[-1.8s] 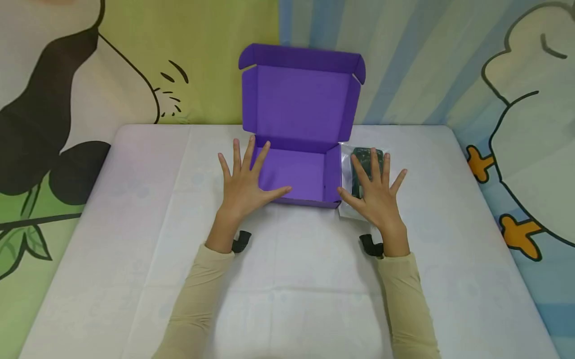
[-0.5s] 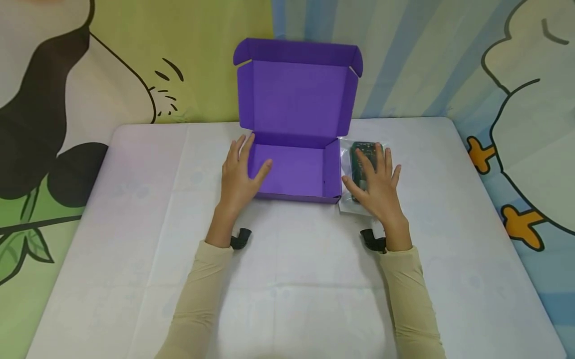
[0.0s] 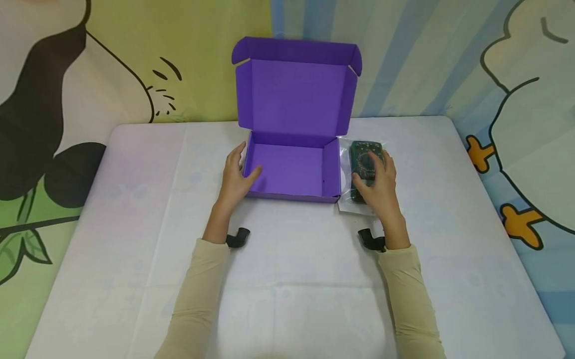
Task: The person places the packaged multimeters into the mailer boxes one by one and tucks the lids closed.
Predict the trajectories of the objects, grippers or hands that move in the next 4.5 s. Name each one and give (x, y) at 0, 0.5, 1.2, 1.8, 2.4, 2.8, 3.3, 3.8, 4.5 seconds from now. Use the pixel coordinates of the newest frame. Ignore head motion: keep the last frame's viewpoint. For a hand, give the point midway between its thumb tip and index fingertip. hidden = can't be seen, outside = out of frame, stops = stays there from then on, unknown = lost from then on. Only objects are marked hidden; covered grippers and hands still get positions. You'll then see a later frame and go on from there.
green multimeter in plastic bag: (367, 172) (367, 172) (369, 171) (371, 172) (373, 172) (379, 169) (389, 168) (388, 172) (381, 180)
right hand: (361, 164) (366, 165) (369, 171) (369, 172) (374, 172) (380, 169) (390, 168) (391, 170) (385, 178)

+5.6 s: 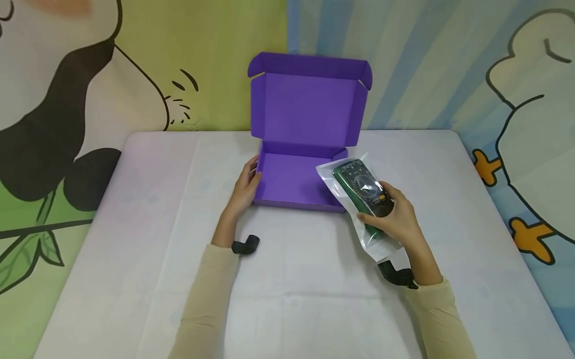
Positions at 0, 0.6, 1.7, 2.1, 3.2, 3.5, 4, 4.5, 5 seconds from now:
green multimeter in plastic bag: (365, 197) (351, 197) (317, 185) (311, 183) (301, 173) stops
right hand: (370, 198) (356, 198) (319, 184) (313, 182) (304, 172) stops

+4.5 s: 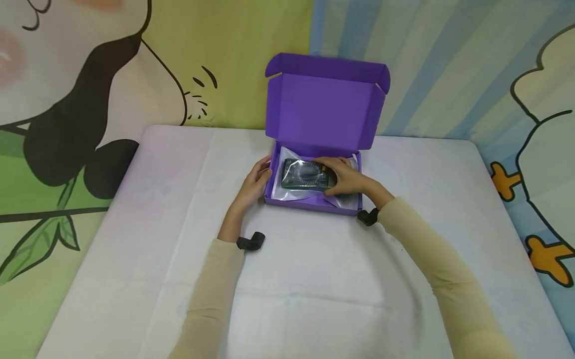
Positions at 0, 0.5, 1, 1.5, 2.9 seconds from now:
left hand: (268, 163) (269, 163) (268, 163) (268, 162) (249, 87)
right hand: (316, 176) (315, 177) (315, 176) (314, 176) (369, 130)

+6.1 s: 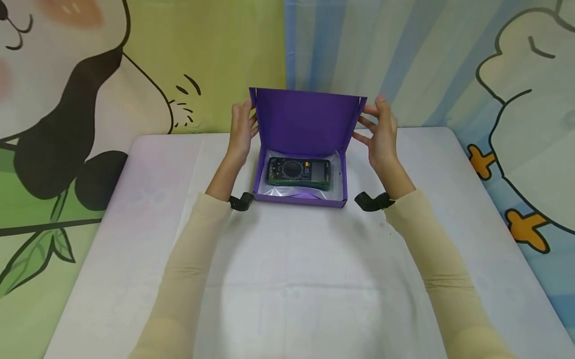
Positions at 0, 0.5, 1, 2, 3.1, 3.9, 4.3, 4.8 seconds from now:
purple mailer box: hidden (303, 152) (302, 153) (301, 161) (301, 167) (303, 169) stops

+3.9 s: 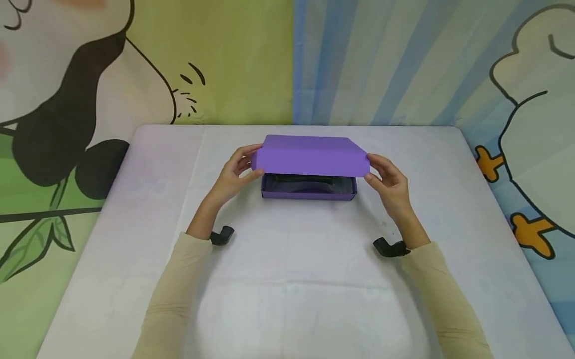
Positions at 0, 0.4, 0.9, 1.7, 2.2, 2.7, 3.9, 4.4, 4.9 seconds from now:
left hand: (259, 158) (260, 170) (261, 177) (261, 185) (262, 187) stops
right hand: (366, 165) (366, 174) (365, 181) (363, 190) unknown

